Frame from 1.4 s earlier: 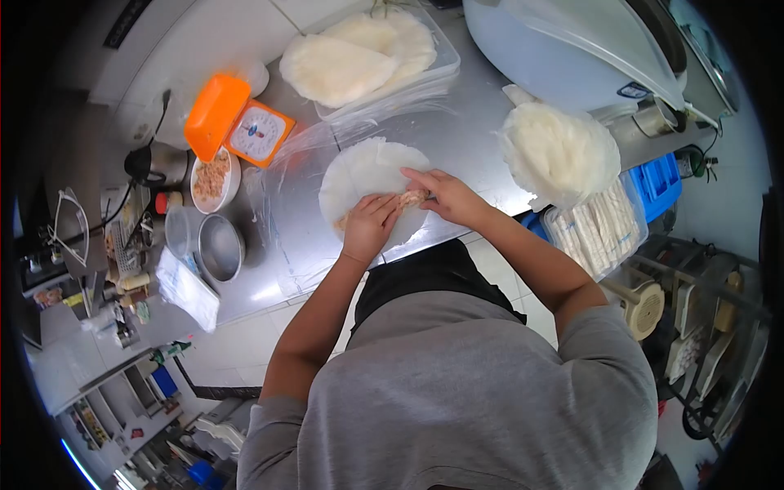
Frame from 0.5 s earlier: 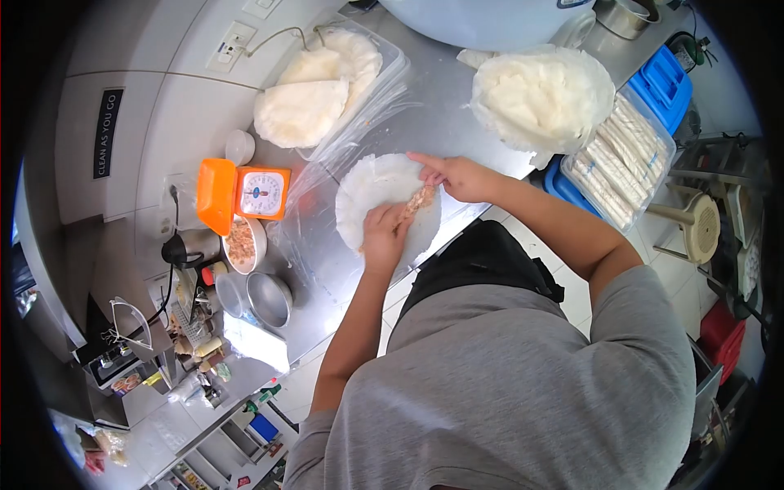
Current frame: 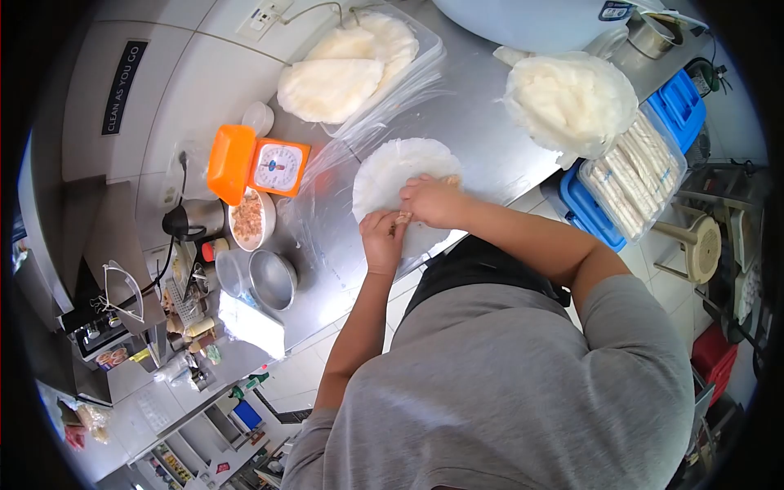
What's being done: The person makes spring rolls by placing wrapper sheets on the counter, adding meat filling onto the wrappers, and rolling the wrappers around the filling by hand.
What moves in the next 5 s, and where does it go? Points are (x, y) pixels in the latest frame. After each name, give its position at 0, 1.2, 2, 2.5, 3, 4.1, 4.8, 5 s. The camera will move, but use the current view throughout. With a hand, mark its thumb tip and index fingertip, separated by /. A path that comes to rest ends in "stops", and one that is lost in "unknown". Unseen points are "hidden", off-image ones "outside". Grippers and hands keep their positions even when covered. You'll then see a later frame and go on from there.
white spring roll wrapper: (404, 186) (404, 186) (404, 186) (404, 186) (409, 194) (394, 205) stops
portion of pink meat filling: (405, 214) (394, 221) (421, 209) (404, 215) (406, 213) hidden hidden hidden
left hand: (408, 224)/(399, 214) (389, 232)/(383, 220) (425, 213)/(422, 200) (372, 242)/(367, 229) (386, 241)/(372, 225) (367, 245)/(363, 243) (378, 195)/(384, 180) (378, 193)/(392, 179)
right hand: (418, 220)/(413, 216) (400, 226)/(391, 217) (432, 212)/(420, 196) (447, 206)/(432, 187) (451, 196)/(438, 183) (431, 194)/(428, 191) (390, 246)/(379, 232) (396, 253)/(387, 238)

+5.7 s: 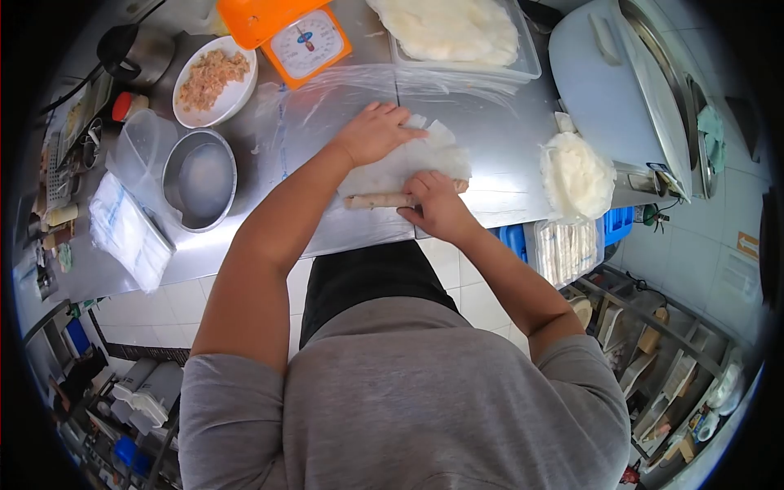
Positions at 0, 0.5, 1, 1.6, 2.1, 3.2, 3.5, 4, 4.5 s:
white spring roll wrapper: (404, 171) (406, 163) (389, 157) (392, 173) (395, 171) (398, 165) (410, 150) (405, 164) (413, 164)
left hand: (399, 138)/(424, 135) (397, 130)/(409, 112) (301, 247)/(301, 232) (366, 221)/(358, 193) (366, 220)/(358, 196) (445, 207)/(449, 181) (432, 217)/(427, 186) (446, 216)/(448, 183) (396, 208)/(388, 180)
right hand: (404, 212)/(407, 195) (448, 149)/(438, 138) (204, 221)/(191, 186) (384, 201)/(371, 155) (405, 154)/(397, 99) (296, 199)/(256, 142) (227, 240)/(197, 199) (438, 104)/(430, 93) (392, 102)/(387, 99)

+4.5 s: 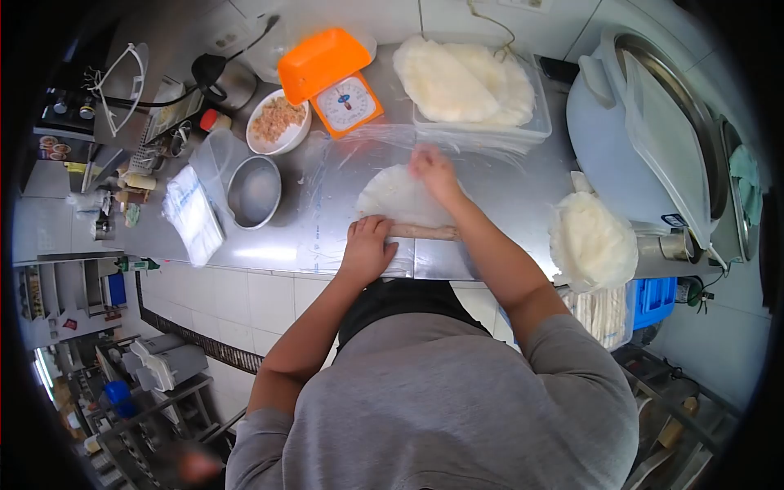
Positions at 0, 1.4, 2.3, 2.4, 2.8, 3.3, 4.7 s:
white spring roll wrapper: (408, 208) (406, 219) (416, 204) (415, 203) (417, 196) (419, 186) (301, 154)
left hand: (396, 246)/(392, 221) (375, 232)/(373, 223) (391, 212)/(399, 202) (400, 225)/(411, 213) (391, 200)/(397, 190) (393, 192)/(395, 180) (336, 139)/(325, 157)
right hand: (403, 157)/(405, 154) (438, 242)/(439, 232) (435, 218)/(435, 212) (430, 225)/(428, 219) (440, 202)/(437, 198) (443, 189)/(443, 188) (342, 185)/(345, 142)

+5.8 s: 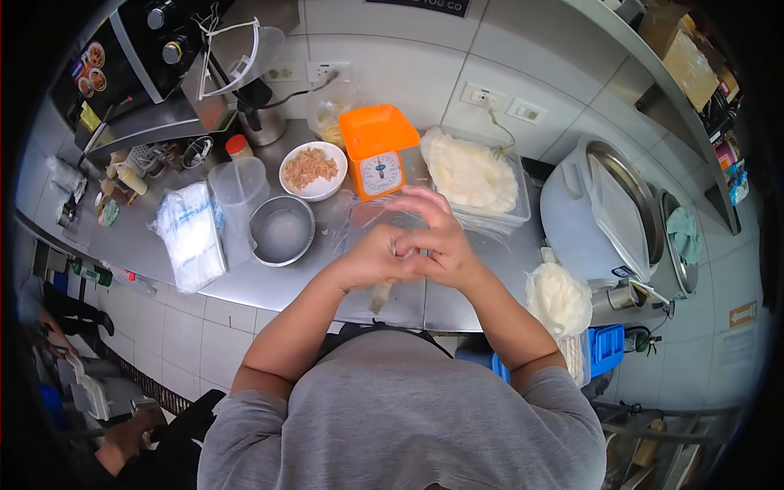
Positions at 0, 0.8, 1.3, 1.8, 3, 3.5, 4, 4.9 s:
white spring roll wrapper: (385, 287) (389, 283) (414, 243) (414, 236) (412, 250) (406, 269) (359, 241) (359, 241)
left hand: (428, 271)/(409, 265) (436, 249)/(423, 261) (415, 196)/(412, 198) (444, 236)/(423, 242) (443, 257)/(433, 260) (439, 221)/(431, 240) (376, 209)/(366, 196) (422, 205)/(411, 189)
right hand: (403, 265)/(402, 250) (448, 240)/(434, 246) (425, 247)/(413, 244) (409, 266)/(417, 226) (427, 275)/(422, 247) (440, 253)/(432, 218) (391, 241)/(402, 221) (528, 135)/(520, 135)

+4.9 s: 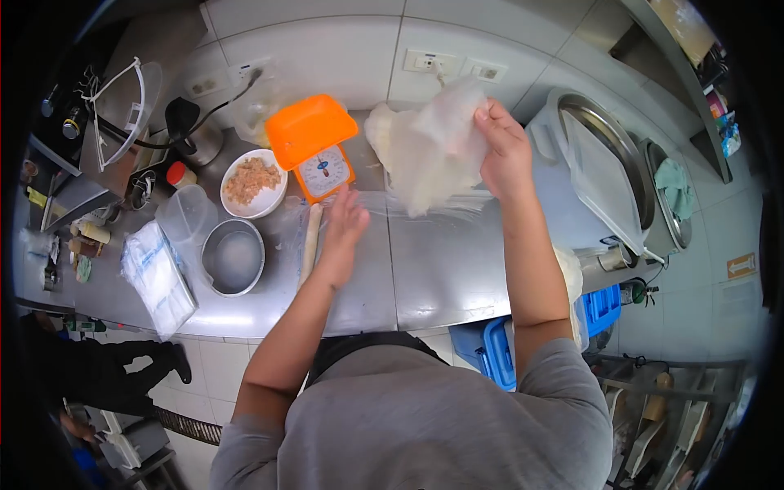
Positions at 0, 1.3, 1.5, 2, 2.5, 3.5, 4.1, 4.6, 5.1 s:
white spring roll wrapper: (441, 147) (409, 266) stops
portion of pink meat filling: hidden hidden hidden (262, 180) (265, 184) (313, 125) stops
clear plastic bag: (181, 233) (181, 233) (180, 239) (165, 269) (163, 275) stops
left hand: (363, 211)/(352, 191) (337, 267)/(325, 249) (208, 233)/(191, 221) (148, 291)/(133, 282) (180, 294)/(167, 279) (169, 337)/(156, 325) (181, 353)/(167, 341) stops
right hand: (478, 108)/(467, 109) (383, 236)/(373, 220) (276, 220)/(265, 203) (258, 192)/(262, 173) (262, 195)/(263, 183) (322, 117)/(323, 112) (310, 106)/(308, 101) (326, 118)/(327, 116) (315, 117)/(322, 115)

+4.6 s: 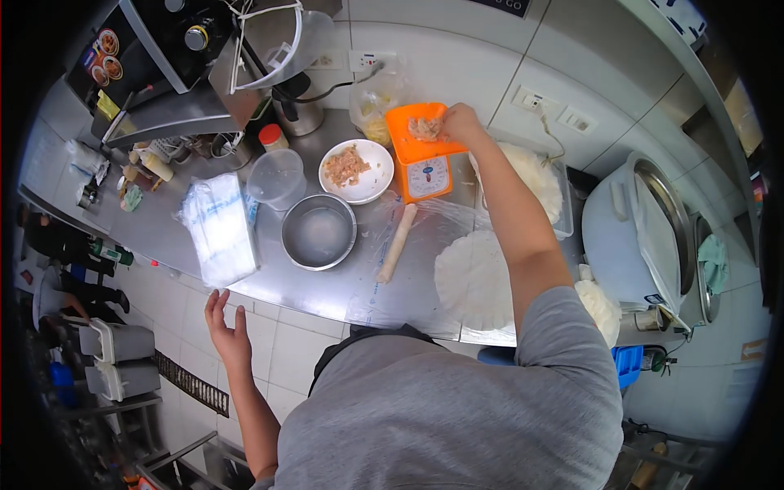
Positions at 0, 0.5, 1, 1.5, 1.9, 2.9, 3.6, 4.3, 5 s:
portion of pink meat filling: (425, 129) (427, 131) (425, 131) (423, 131) (408, 135) (481, 291) (492, 294) (504, 297) (464, 284)
left hand: (239, 309)/(227, 292) (234, 313)/(222, 297) (239, 311)/(227, 295) (244, 315)/(233, 297) (243, 308)/(234, 290) (470, 297)/(479, 275) (484, 302)/(490, 290) (502, 304)/(504, 290) (455, 297)/(462, 274)
right hand: (442, 127)/(442, 126) (433, 124)/(439, 123) (397, 115)/(389, 94) (426, 110)/(425, 107) (397, 127)/(407, 127) (487, 300)/(494, 276) (503, 302)/(504, 284) (524, 304)/(527, 290) (472, 278)/(468, 250)

